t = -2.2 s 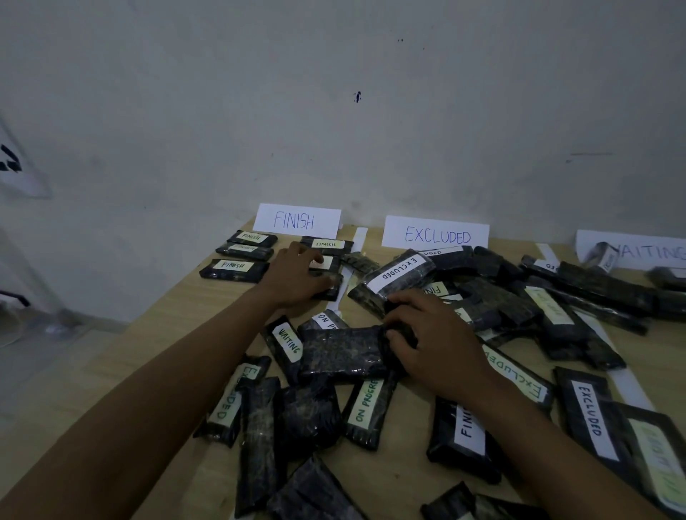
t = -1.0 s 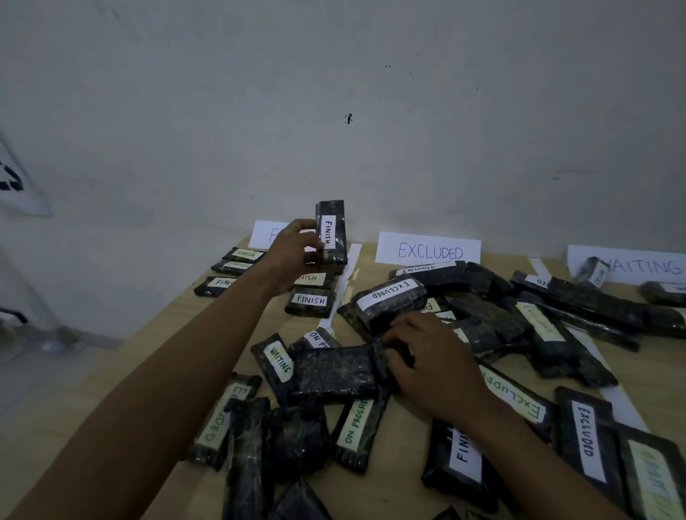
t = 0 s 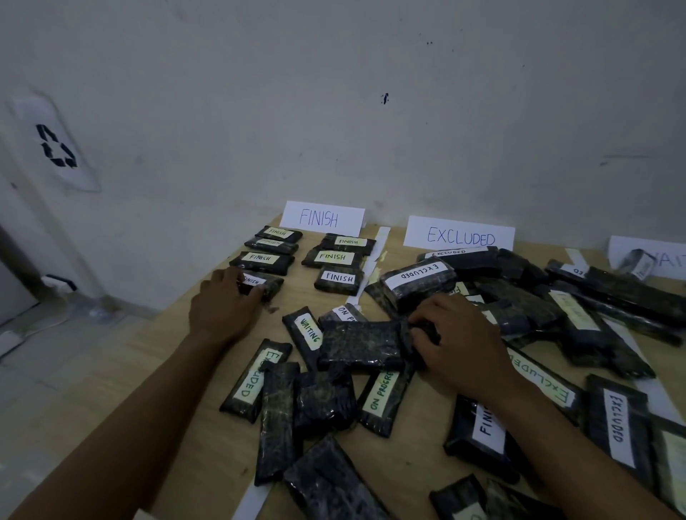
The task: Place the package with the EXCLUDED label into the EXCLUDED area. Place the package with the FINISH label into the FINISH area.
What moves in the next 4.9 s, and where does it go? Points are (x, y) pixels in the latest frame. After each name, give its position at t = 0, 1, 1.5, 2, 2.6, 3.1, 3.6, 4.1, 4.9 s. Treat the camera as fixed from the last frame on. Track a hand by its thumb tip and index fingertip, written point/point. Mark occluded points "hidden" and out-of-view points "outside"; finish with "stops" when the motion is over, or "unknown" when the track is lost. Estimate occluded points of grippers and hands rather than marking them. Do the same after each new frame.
slim black package with white FINISH label: (258, 283) (242, 272) stops
black package with pale WAITING label: (308, 333) (308, 333) (289, 320) (226, 300) (231, 287) (232, 284) (215, 293) stops
long narrow black package with pale EXCLUDED label: (279, 420) (279, 420) (279, 420) (279, 420) (279, 420) (279, 420) (279, 420) (283, 421) (274, 354)
left hand: (260, 283)/(241, 275) (277, 307)/(281, 296) (282, 311)/(283, 276) (209, 292)/(194, 280) (246, 293)/(227, 278) (251, 289)/(243, 267) (247, 341)/(267, 322) (283, 397)/(296, 356) (247, 335)/(251, 309)

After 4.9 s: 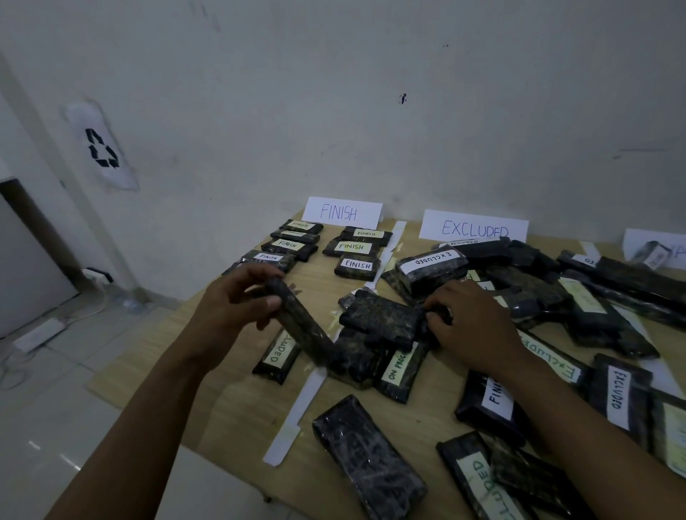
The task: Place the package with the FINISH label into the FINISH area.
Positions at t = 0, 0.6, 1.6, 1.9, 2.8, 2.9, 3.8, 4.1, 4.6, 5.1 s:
long narrow black package with pale EXCLUDED label: (300, 321) (330, 307) (326, 310) (330, 309) (329, 309) (330, 307) stops
thick square black package with white FINISH label: (355, 358) (355, 358) (349, 357) (337, 373) (371, 301) (377, 300) (306, 260) (302, 256) (312, 258) (315, 255)
left hand: (278, 302)/(281, 281) (299, 325)/(288, 309) (294, 325)/(298, 312) (304, 331)/(309, 317) (306, 325)/(312, 324) (306, 328)/(314, 326) (279, 258)/(282, 251) (298, 250)/(295, 260) (326, 265)/(308, 239) (325, 267)/(313, 241)
right hand: (429, 310)/(428, 307) (430, 310)/(428, 308) (342, 371)/(336, 321) (396, 297)/(377, 295) (395, 278)/(375, 262) (403, 274)/(375, 267) (398, 320)/(401, 297) (398, 327)/(396, 302) stops

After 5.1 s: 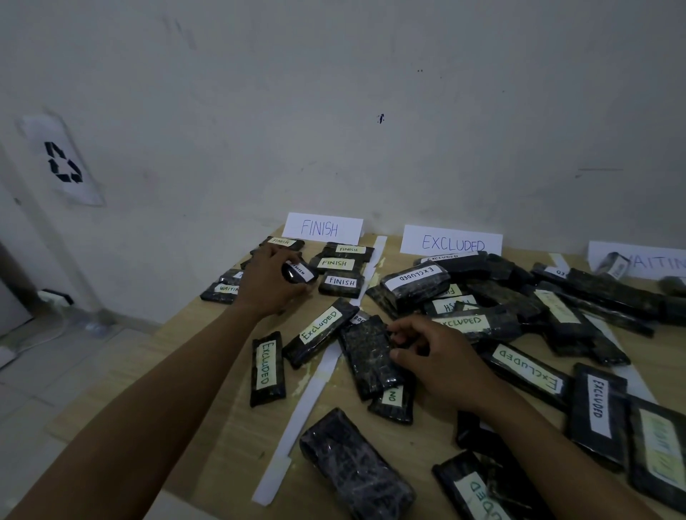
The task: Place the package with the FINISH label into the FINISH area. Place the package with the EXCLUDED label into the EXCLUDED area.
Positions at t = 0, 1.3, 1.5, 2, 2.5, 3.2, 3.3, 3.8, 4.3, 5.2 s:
large glossy black package with white EXCLUDED label: (357, 467) (347, 440) (396, 366) (458, 351) (528, 348) (522, 365) stops
wide black package with pale FINISH label: (370, 356) (370, 356) (370, 356) (370, 356) (387, 362) (356, 370) (353, 373) (349, 354) (329, 331) (326, 349)
left hand: (309, 286)/(297, 259) (318, 367)/(318, 363) (318, 366)/(318, 365) (318, 366)/(320, 369) (423, 386)/(414, 357) (311, 316)/(313, 295) (321, 319)/(332, 313) (356, 357)/(368, 338) (314, 332)/(298, 302) (420, 387)/(389, 352)
right hand: (389, 348)/(386, 325) (337, 449)/(328, 390) (416, 357)/(365, 333) (466, 323)/(425, 330) (531, 341)/(556, 315) (535, 349)/(536, 337) stops

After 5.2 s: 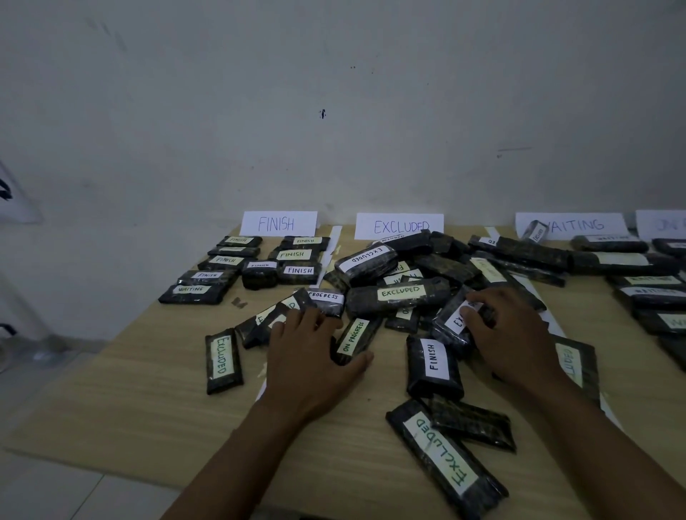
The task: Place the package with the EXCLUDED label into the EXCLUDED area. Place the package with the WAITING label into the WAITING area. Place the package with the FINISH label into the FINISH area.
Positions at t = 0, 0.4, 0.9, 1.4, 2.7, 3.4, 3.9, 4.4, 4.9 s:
large glossy black package with white EXCLUDED label: (457, 319) (457, 319) (459, 317) (470, 312) stops
wide black package with pale FINISH label: (284, 317) (284, 317) (284, 317) (284, 317) (284, 317) (284, 317) (298, 342) (291, 331) (230, 293)
slim black package with green-lettered ON PROGRESS label: (355, 338) (361, 341) (380, 309) (591, 261) outside outside stops
left hand: (371, 348)/(345, 325) (361, 356)/(350, 340) (361, 318)/(364, 301) (526, 312)/(523, 276) outside/(685, 360) (542, 290)/(548, 290) (294, 330)/(296, 315) (298, 339)/(277, 291) (243, 290)/(206, 271)
right hand: (466, 305)/(468, 295) (467, 305)/(467, 295) (469, 294)/(473, 282) (611, 271)/(614, 231) outside (564, 296)/(569, 294) (377, 314)/(369, 304) (377, 322)/(369, 318) (374, 327)/(368, 324)

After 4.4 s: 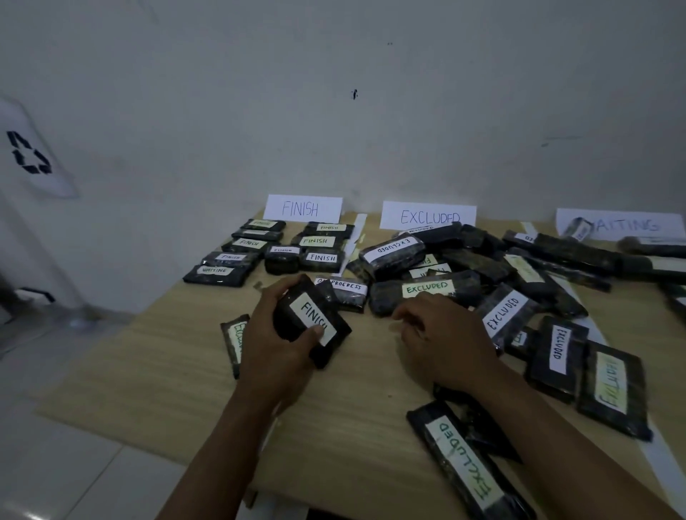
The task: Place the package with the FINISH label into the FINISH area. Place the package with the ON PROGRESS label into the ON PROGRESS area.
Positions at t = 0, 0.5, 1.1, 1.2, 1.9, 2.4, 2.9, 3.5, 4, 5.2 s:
wide black package with pale FINISH label: (312, 319) (252, 277) (288, 288) stops
black package with white ON PROGRESS label: (344, 293) (344, 293) (344, 293) (344, 293) (331, 280) (466, 279) outside outside outside outside
left hand: (319, 329)/(301, 279) (266, 275)/(229, 254) (301, 283)/(271, 280) (300, 282)/(269, 278) (326, 295)/(322, 261) (450, 324)/(430, 264) outside outside outside (470, 327)/(479, 315)
right hand: (403, 318)/(394, 313) (398, 322)/(392, 319) (394, 322)/(393, 321) (395, 322)/(393, 321) (402, 315)/(395, 310) (471, 277)/(490, 247) outside outside outside (654, 365)/(635, 324)

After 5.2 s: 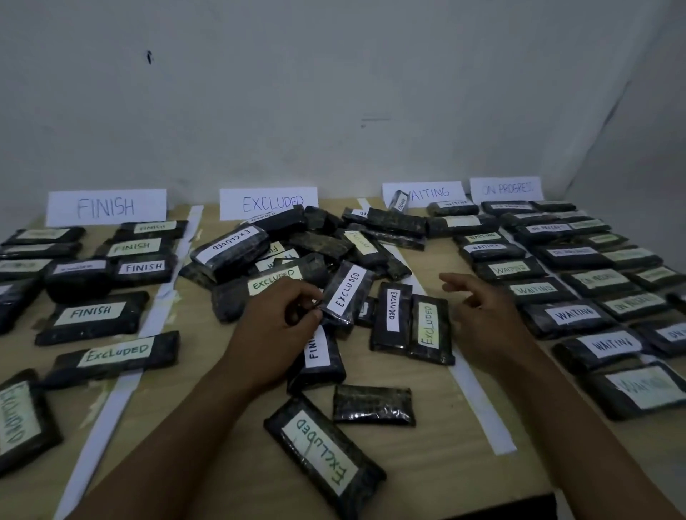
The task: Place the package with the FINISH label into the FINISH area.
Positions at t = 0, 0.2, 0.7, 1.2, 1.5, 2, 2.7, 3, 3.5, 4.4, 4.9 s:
long narrow black package with pale EXCLUDED label: (115, 357) (115, 357) (115, 357) (115, 357) (115, 357) (115, 357) (115, 357) (115, 357) (115, 357) (145, 354) (219, 345)
large glossy black package with white EXCLUDED label: (345, 294) (344, 292) (331, 289) (332, 290) (333, 289) (338, 289) (337, 282) (337, 282) (337, 282) (337, 282) (330, 281)
small flat package with green-lettered FINISH label: (373, 405) (373, 405) (373, 405) (384, 377) (392, 346) (369, 320) outside outside outside outside outside
short black package with green-lettered EXCLUDED label: (21, 419) (21, 419) (21, 419) (21, 419) (21, 419) (21, 419) (21, 419) (21, 419) (21, 419) (91, 439) (192, 446)
wide flat black package with highlighted EXCLUDED label: (430, 328) (431, 328) (406, 336) (393, 347) (393, 347) (393, 347) (393, 347) (393, 347) (393, 347) (393, 347) hidden
flat black package with white EXCLUDED label: (392, 314) (392, 314) (374, 314) (375, 312) (375, 312) (375, 312) (375, 312) (375, 312) (375, 312) (375, 312) hidden
left hand: (317, 311)/(323, 297) (318, 316)/(322, 296) (336, 321)/(307, 297) (331, 322)/(307, 296) (331, 321)/(307, 297) (321, 302)/(312, 289) outside outside outside (128, 390)/(123, 342) (242, 351)/(241, 309)
right hand: (455, 304)/(440, 275) (424, 331)/(423, 283) (387, 336)/(385, 289) (377, 367)/(365, 357) (395, 342)/(392, 310) (371, 315)/(369, 298) (229, 338)/(232, 309) (226, 349)/(223, 321) (230, 351)/(227, 325) (242, 332)/(242, 321) (309, 268)/(308, 268)

